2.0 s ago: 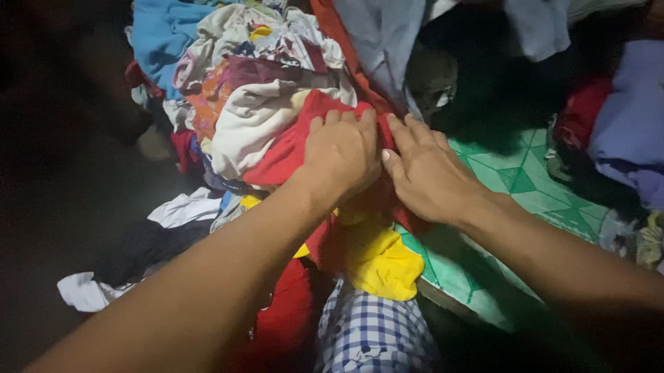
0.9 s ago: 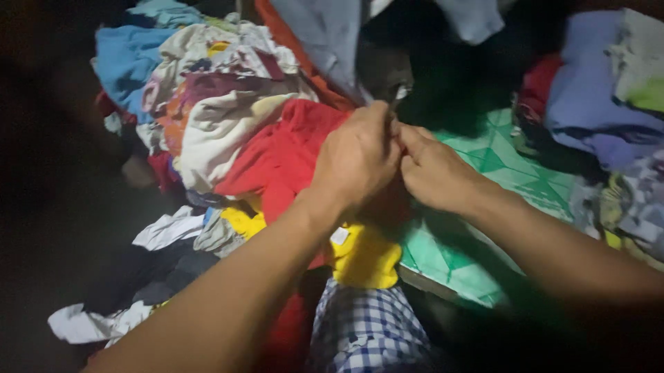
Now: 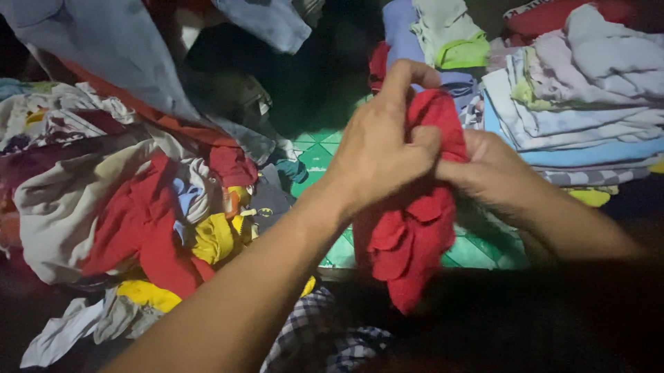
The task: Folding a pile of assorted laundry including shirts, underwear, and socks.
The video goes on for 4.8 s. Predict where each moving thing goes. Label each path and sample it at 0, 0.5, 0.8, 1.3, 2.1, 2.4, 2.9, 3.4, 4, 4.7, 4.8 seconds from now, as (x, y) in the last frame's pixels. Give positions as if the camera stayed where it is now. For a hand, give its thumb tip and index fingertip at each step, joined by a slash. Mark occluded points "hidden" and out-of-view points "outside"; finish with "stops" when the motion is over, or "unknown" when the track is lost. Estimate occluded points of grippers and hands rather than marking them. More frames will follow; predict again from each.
small red garment: (410, 207) (442, 151) (413, 163) (381, 127) (374, 223) (371, 236) (381, 233) (387, 230) (381, 232) (387, 202) (373, 178)
left hand: (423, 128)/(426, 75) (353, 134)/(353, 112) (301, 107)/(312, 95) (245, 97)/(268, 76) (276, 262)/(299, 246) (293, 288)/(289, 274) (288, 241)/(287, 253) (297, 208)/(293, 209) (314, 237)/(284, 231) (339, 163)/(355, 167) (327, 145)/(347, 147)
right hand: (422, 166)/(410, 149) (465, 109)/(450, 90) (458, 143)/(473, 136) (470, 111)/(476, 74) (465, 265)/(451, 256) (508, 267)/(495, 259) (486, 250)/(499, 259) (477, 214)/(488, 206) (459, 219)/(463, 198) (379, 256)/(395, 192) (402, 235)/(405, 198)

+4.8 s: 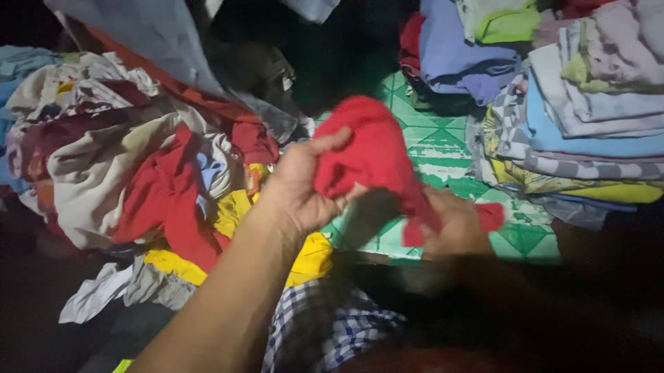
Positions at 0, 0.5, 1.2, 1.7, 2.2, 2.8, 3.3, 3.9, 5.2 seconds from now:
small red garment: (389, 166) (414, 197) (408, 221) (413, 222) (421, 223) (431, 218) (426, 211) (419, 169) (419, 176)
left hand: (343, 130)/(363, 133) (323, 167)/(333, 165) (363, 234)/(355, 201) (373, 256)/(367, 217) (373, 273)/(362, 215) (406, 255)/(401, 214) (412, 212)/(400, 186) (381, 113)/(431, 134) (378, 147)/(408, 146)
right hand: (417, 226)/(421, 188) (527, 229)/(516, 200) (404, 222)/(413, 192) (421, 235)/(426, 204) (456, 237)/(478, 202) (413, 269)/(439, 206) (427, 218)/(444, 187) (413, 150)/(399, 151) (478, 170)/(435, 185)

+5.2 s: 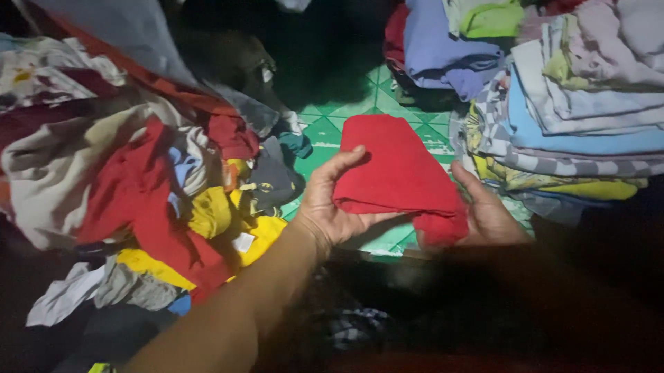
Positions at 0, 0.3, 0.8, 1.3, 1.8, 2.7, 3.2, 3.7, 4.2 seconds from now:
small red garment: (396, 174) (404, 172) (398, 143) (397, 119) (394, 124) (408, 135) stops
grey Batman-print shorts: (272, 176) (272, 176) (272, 176) (272, 176) (266, 172) (267, 166) (347, 199) (406, 226) (415, 257)
left hand: (355, 145)/(387, 143) (372, 157)/(392, 160) (362, 153)/(355, 134) (357, 153)/(361, 130) (311, 213)/(307, 180) (286, 203)/(294, 182) (357, 166)/(343, 149) (408, 210)/(393, 208) (439, 212)/(435, 192)
right hand: (458, 166)/(417, 181) (459, 167)/(416, 192) (422, 141)/(431, 127) (427, 118)/(449, 92) (415, 137)/(433, 94) (364, 187)/(365, 147) (360, 200)/(340, 169) (442, 220)/(424, 195) (446, 217)/(436, 218)

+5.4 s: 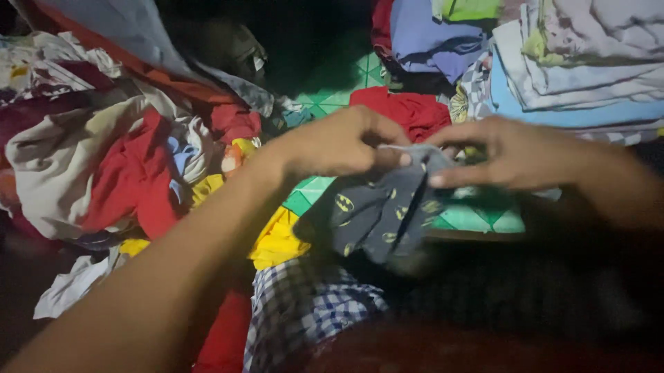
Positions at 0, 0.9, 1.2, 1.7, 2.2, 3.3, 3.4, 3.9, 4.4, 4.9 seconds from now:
grey Batman-print shorts: (379, 207) (419, 208) (426, 197) (419, 203) (425, 193) (415, 190) (415, 192) (389, 176) (401, 151) (412, 103)
left hand: (407, 163)/(410, 162) (398, 196)/(362, 179) (399, 189)/(366, 160) (398, 214)/(380, 161) (411, 190)/(393, 171) (425, 91)/(396, 78) (411, 88)/(380, 90) (350, 118)/(330, 127) (365, 149)/(341, 131) (369, 96)/(338, 83)
right hand: (441, 183)/(433, 168) (463, 180)/(484, 187) (461, 177)/(482, 182) (457, 182)/(471, 179) (459, 160)/(440, 140) (452, 70)/(391, 105) (460, 90)/(397, 113) (437, 145)/(398, 159) (438, 143)/(429, 151) (449, 98)/(455, 110)

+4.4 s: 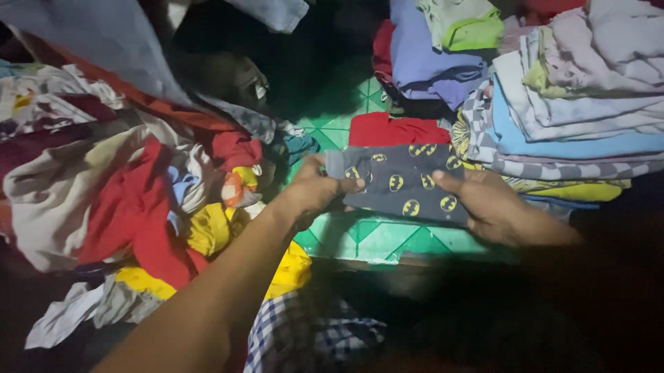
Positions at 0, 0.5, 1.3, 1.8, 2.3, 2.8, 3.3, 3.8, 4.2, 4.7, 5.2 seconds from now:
grey Batman-print shorts: (399, 182) (411, 132) (413, 117) (404, 124) (396, 126) stops
teal briefs with black waistband: (301, 146) (301, 146) (301, 146) (301, 146) (288, 144) (325, 191) (378, 226) (403, 243) (412, 223) (390, 233) (396, 214)
left hand: (362, 183)/(339, 163) (368, 126)/(337, 114) (377, 144)/(378, 120) (316, 168)/(318, 140) (282, 171)/(277, 152) (320, 206)/(324, 180) (349, 189)/(356, 165) (378, 237)/(374, 215) (407, 237)/(391, 224) (347, 177)/(353, 179) (321, 218)/(322, 218)
right hand: (436, 176)/(427, 183) (447, 130)/(452, 142) (441, 128)/(466, 95) (418, 153)/(431, 109) (404, 194)/(413, 153) (385, 231)/(390, 184) (399, 227)/(400, 214) (410, 215)/(406, 203) (408, 192)/(398, 188) (423, 207)/(406, 206) (415, 189)/(427, 187)

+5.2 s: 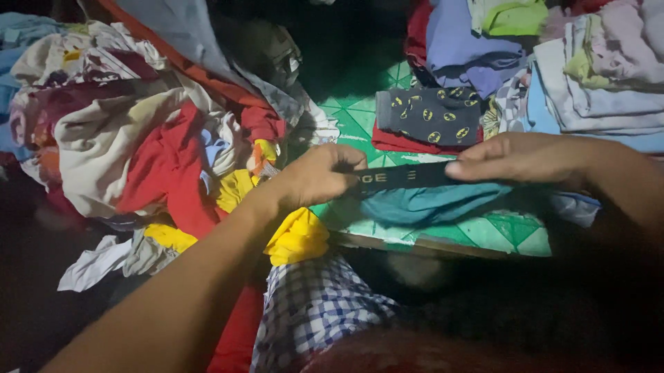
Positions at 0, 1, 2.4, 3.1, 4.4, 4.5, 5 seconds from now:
teal briefs with black waistband: (420, 195) (418, 136) (405, 182) (395, 181) (434, 80) (433, 105) (437, 114)
left hand: (354, 187)/(355, 188) (350, 151)/(356, 126) (356, 176)/(362, 154) (379, 195)/(371, 160) (366, 208)/(361, 207) (367, 217)/(366, 218) (310, 188)/(290, 163)
right hand: (448, 167)/(456, 169) (492, 135)/(488, 116) (434, 168)/(442, 164) (411, 204)/(416, 172) (439, 110)/(443, 75) (419, 136)/(425, 101) (411, 143)/(430, 109)

